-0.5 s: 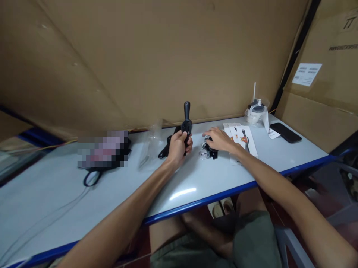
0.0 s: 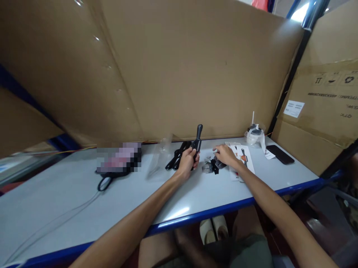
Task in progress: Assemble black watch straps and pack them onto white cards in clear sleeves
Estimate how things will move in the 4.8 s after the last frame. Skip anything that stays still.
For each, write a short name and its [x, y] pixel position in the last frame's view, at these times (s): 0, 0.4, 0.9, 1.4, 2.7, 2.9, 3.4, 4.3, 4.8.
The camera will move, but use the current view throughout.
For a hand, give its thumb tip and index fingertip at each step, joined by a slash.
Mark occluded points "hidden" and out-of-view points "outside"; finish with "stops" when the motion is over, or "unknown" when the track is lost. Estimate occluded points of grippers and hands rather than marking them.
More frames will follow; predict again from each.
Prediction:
black strap-shaped body: [196, 145] [195, 147] [199, 147] [199, 150] [204, 149] [204, 149] [201, 148] [206, 150] [203, 150]
small silver metal plate: hidden hidden hidden [226, 147] [214, 155] [215, 155] [209, 152] [207, 151] [203, 149]
left hand: [199, 148]/[197, 152] [199, 149]/[198, 153] [201, 150]/[200, 154] [200, 153]/[202, 154] [204, 148]/[204, 158] [203, 147]/[204, 158] [202, 148]/[202, 156] [207, 149]/[204, 159] [204, 149]/[203, 158]
right hand: [217, 153]/[213, 151] [219, 153]/[214, 151] [218, 155]/[213, 155] [224, 147]/[222, 148] [209, 151]/[217, 150] [209, 151]/[217, 152] [207, 148]/[213, 152] [208, 150]/[210, 152] [223, 149]/[220, 149]

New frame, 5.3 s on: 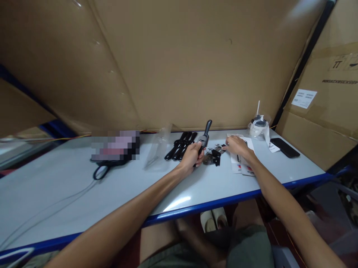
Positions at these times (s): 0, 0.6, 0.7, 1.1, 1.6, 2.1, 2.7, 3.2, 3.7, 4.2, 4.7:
small black cover plate: [222, 149] [209, 141] [208, 142] [206, 142] [207, 141] [207, 140] [201, 136] [205, 139] [205, 139] [204, 141] [206, 142]
small silver screw: hidden hidden hidden hidden hidden hidden hidden hidden [220, 145] [224, 134] [218, 136]
left hand: [201, 142]/[204, 148] [206, 142]/[205, 151] [207, 142]/[205, 152] [206, 138]/[207, 151] [210, 141]/[207, 150] [208, 142]/[205, 150] [203, 137]/[201, 147] [207, 139]/[203, 150] [206, 140]/[203, 150] [203, 143]/[203, 150] [204, 144]/[204, 151]
right hand: [223, 147]/[227, 146] [211, 137]/[216, 140] [208, 139]/[214, 142] [205, 140]/[209, 143] [205, 140]/[209, 144] [205, 140]/[209, 144] [223, 124]/[222, 133] [220, 147]/[215, 148] [221, 144]/[219, 145] [224, 136]/[222, 130] [217, 132]/[220, 133]

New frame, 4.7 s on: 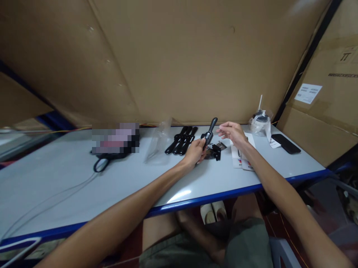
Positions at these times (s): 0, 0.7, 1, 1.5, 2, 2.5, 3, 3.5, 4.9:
black strap-shaped body: [208, 138] [210, 145] [210, 146] [210, 147] stops
small silver screw: [219, 131] [209, 139] [208, 140] [207, 141] [208, 143] stops
left hand: [205, 139]/[205, 146] [211, 142]/[209, 150] [211, 143]/[210, 150] [212, 145]/[209, 152] [212, 146]/[210, 152] [211, 148]/[209, 149] [210, 148]/[210, 147] stops
right hand: [218, 127]/[221, 128] [206, 133]/[212, 139] [207, 135]/[211, 140] [208, 140]/[205, 143] [209, 141]/[207, 143] [209, 142]/[207, 144] [209, 142]/[209, 145] [209, 142]/[207, 143] [212, 139]/[210, 142]

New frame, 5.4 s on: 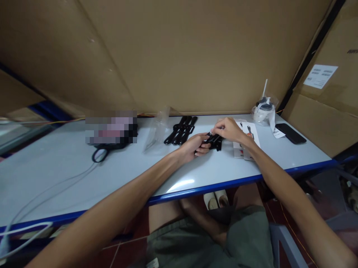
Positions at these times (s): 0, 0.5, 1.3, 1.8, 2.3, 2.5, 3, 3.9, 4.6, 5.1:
black strap-shaped body: [210, 138] [210, 139] [210, 138] [210, 139] [210, 139] [210, 139] [210, 129] [209, 127] stops
small black cover plate: hidden hidden [210, 136] [211, 137] [210, 134] [210, 132] [209, 128] [209, 125] stops
small silver screw: [210, 133] [210, 133] [210, 133] [211, 134] [209, 133] [211, 133] [207, 127] [207, 125] stops
left hand: [210, 139]/[209, 137] [211, 139]/[209, 136] [211, 139]/[209, 137] [211, 139]/[209, 137] [211, 139]/[211, 138] [211, 139]/[211, 137] [211, 131]/[206, 131] [214, 128]/[208, 132] stops
right hand: [212, 130]/[212, 135] [209, 128]/[213, 136] [213, 116]/[211, 125] [213, 116]/[213, 125] [210, 123]/[208, 130] [212, 124]/[211, 130] [222, 115]/[220, 122] [214, 130]/[213, 131] stops

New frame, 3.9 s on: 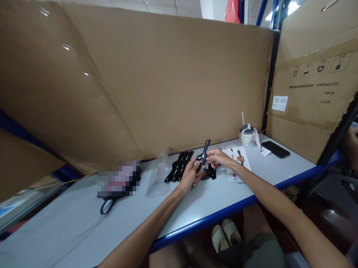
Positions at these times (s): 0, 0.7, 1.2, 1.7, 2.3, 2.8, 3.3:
left hand: [205, 160]/[201, 164] [204, 159]/[201, 166] [204, 158]/[200, 166] [200, 159]/[199, 168] [200, 163]/[200, 168] [199, 164]/[200, 166] [202, 157]/[199, 165]
right hand: [207, 160]/[206, 161] [205, 160]/[206, 160] [205, 159]/[205, 160] [202, 158]/[202, 158] [201, 159]/[202, 161] [202, 158]/[202, 162] [209, 144]/[209, 152]

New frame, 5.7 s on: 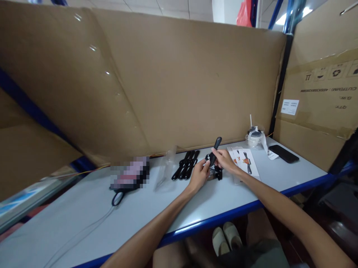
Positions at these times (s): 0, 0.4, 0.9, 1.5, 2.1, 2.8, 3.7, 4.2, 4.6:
black strap-shaped body: [211, 158] [210, 157] [209, 157] [208, 161] [199, 156] [209, 156] [242, 155] stops
stack of white printed cards: [244, 164] [244, 164] [244, 164] [244, 164] [244, 166] [227, 171] [228, 167] stops
left hand: [213, 160]/[211, 166] [212, 159]/[211, 165] [209, 159]/[206, 167] [208, 164]/[208, 166] [200, 156]/[201, 160] [212, 158]/[210, 164] [190, 252]/[199, 257] unknown
right hand: [211, 147]/[214, 160] [210, 147]/[213, 160] [215, 146]/[217, 156] [209, 155]/[209, 162] [243, 150]/[245, 150] [209, 152]/[211, 160] [240, 149]/[240, 151] [243, 149]/[245, 148] [242, 143]/[241, 145]

